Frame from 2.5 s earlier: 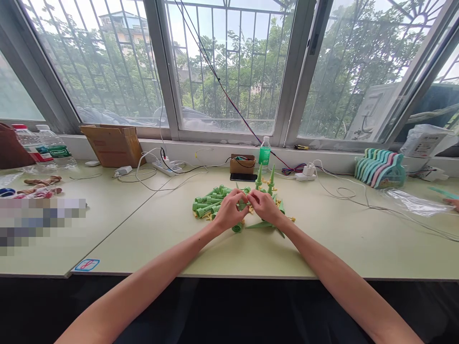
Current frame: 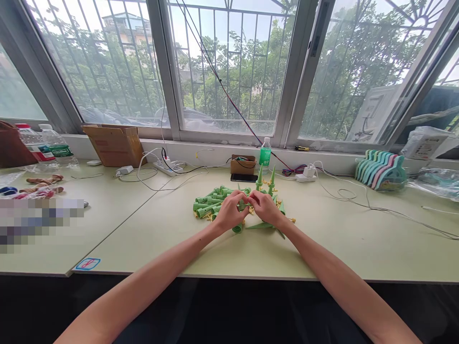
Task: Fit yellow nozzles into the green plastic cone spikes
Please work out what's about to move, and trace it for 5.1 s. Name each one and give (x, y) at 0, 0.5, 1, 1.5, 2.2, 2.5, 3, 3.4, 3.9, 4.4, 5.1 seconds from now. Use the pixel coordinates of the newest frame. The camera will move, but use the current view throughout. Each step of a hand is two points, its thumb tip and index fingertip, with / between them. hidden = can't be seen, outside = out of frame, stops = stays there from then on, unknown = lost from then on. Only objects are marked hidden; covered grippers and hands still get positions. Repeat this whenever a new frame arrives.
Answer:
green plastic cone spike: (241, 202) (241, 202) (242, 188) (240, 189) (240, 193) (241, 195) (242, 195) (242, 195) (243, 196) (241, 196) (243, 200)
left hand: (248, 207)/(249, 205) (249, 202)/(249, 203) (246, 193)/(241, 190) (250, 196)/(248, 196) (251, 200)/(248, 198) (250, 200)/(248, 198) (249, 201)/(250, 200) stops

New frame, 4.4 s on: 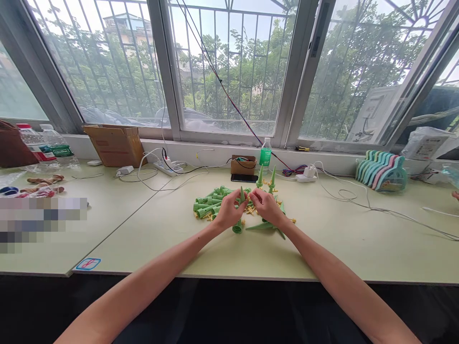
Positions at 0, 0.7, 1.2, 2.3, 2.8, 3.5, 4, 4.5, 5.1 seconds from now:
green plastic cone spike: (242, 196) (243, 201) (242, 204) (242, 200) (239, 198) (251, 205) (246, 204) (247, 199) (259, 194)
left hand: (249, 200)/(249, 200) (248, 202)/(249, 203) (247, 202)/(253, 201) (249, 200)/(250, 198) (248, 199)/(249, 195) (254, 210)/(253, 212) (250, 206)/(251, 205) (250, 203)/(249, 199) (251, 205)/(251, 209)
right hand: (251, 194)/(254, 202) (252, 194)/(257, 204) (252, 194)/(259, 205) (251, 194)/(258, 205) (250, 194)/(257, 204) (254, 199)/(254, 203) (250, 197)/(249, 200) (251, 194)/(251, 197) (265, 183)/(269, 193)

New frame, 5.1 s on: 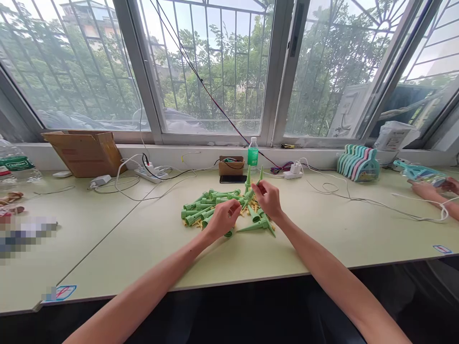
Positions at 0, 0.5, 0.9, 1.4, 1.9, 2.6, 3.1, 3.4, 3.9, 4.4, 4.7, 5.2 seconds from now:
green plastic cone spike: (248, 196) (241, 198) (228, 190) (223, 189) stops
green plastic cone spike: hidden hidden hidden hidden hidden hidden hidden hidden (217, 188) (243, 184) (236, 197) (236, 200)
left hand: (241, 208)/(241, 211) (246, 212)/(240, 223) (247, 211)/(243, 222) (247, 213)/(242, 225) (248, 214)/(244, 226) (248, 215)/(245, 226) (248, 216)/(244, 226) (248, 216)/(244, 226) (248, 215)/(243, 225) (236, 200)/(241, 214) (222, 190)/(228, 194) (232, 195)/(233, 202)
right hand: (253, 185)/(258, 194) (247, 189)/(249, 194) (233, 183)/(233, 184) (225, 180)/(226, 184) (224, 175)/(224, 175) (227, 195)/(217, 192) (228, 199)/(219, 196) (227, 199)/(222, 199) (222, 193)/(217, 191) (249, 194)/(243, 187) (245, 200)/(237, 197) (243, 198)/(240, 200)

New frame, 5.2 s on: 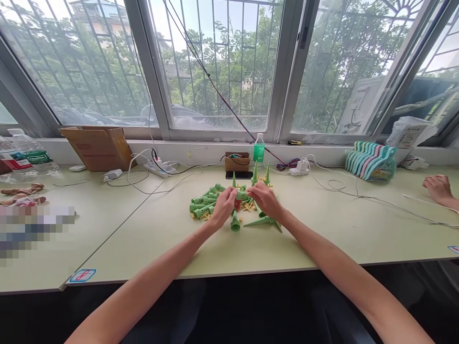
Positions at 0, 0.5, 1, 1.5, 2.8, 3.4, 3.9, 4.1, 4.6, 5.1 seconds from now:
green plastic cone spike: (242, 195) (244, 195) (246, 196) (241, 190) (242, 189) stops
small yellow nozzle: hidden hidden hidden hidden (245, 199) (248, 189) (248, 190) (248, 191) (246, 193) (245, 194)
left hand: (239, 189)/(239, 197) (244, 192)/(243, 198) (250, 200)/(245, 200) (246, 197)/(237, 196) stops
right hand: (249, 193)/(246, 194) (250, 192)/(248, 191) (254, 187)/(250, 184) (248, 197)/(248, 200) (248, 206)/(249, 208) (252, 189)/(247, 191) (250, 190)/(249, 192) (249, 191)/(248, 194) (247, 194)/(248, 195) (247, 195)/(248, 195)

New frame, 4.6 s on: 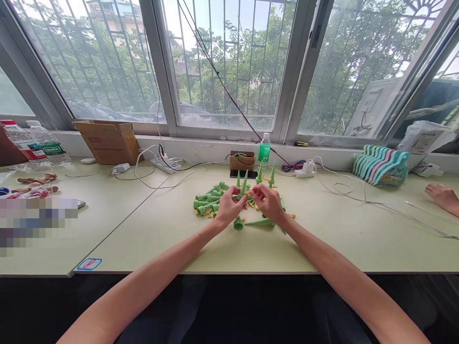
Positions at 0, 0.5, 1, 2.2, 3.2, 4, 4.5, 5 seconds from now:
green plastic cone spike: (244, 185) (244, 185) (244, 185) (243, 186) (243, 190) (245, 194) (246, 200) (245, 200)
left hand: (251, 195)/(243, 194) (250, 195)/(244, 194) (250, 195)/(244, 193) (250, 196)/(242, 194) (250, 199)/(243, 195) (244, 188)/(242, 189) (249, 193)/(243, 188) (250, 194)/(243, 189)
right hand: (251, 193)/(252, 195) (251, 194)/(252, 195) (252, 193)/(252, 193) (251, 192)/(250, 196) (250, 194)/(255, 203) (253, 190)/(254, 196) (252, 192)/(253, 198) (253, 192)/(262, 201)

